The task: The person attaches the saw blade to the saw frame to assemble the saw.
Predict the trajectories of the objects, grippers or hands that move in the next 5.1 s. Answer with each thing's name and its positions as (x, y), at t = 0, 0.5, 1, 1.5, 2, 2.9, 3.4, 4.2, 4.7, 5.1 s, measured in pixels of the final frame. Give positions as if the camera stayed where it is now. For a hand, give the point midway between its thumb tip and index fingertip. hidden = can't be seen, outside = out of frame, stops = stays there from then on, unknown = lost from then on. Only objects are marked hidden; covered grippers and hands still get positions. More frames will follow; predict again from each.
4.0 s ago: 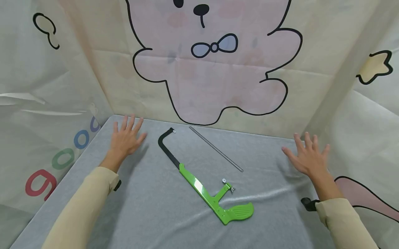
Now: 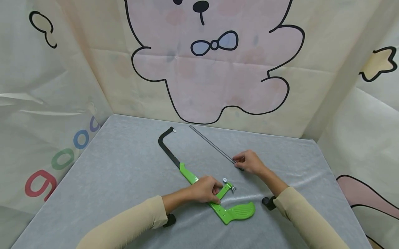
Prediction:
thin metal saw blade: (216, 148) (216, 148) (216, 148) (216, 148) (216, 148) (210, 148) (203, 150) (201, 151) stops
right hand: (237, 163) (237, 163) (237, 164) (236, 163) (236, 162) (228, 163) (222, 164) (221, 166) stops

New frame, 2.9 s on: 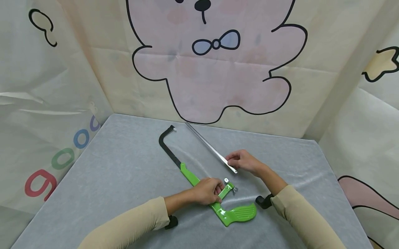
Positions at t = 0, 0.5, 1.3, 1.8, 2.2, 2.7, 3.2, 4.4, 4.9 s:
thin metal saw blade: (211, 148) (204, 150) (202, 151) stops
right hand: (229, 163) (223, 165) (223, 166) (221, 166) (222, 167) (220, 170) stops

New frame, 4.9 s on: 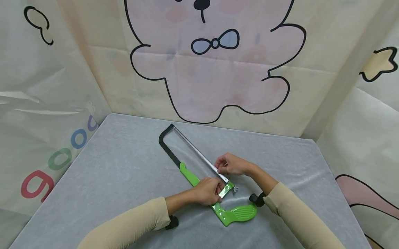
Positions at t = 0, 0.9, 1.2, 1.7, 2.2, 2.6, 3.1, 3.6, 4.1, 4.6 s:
right hand: (220, 171) (238, 190) (238, 196) (239, 198) (240, 192) (239, 193) (239, 196) (240, 192) (239, 192) unknown

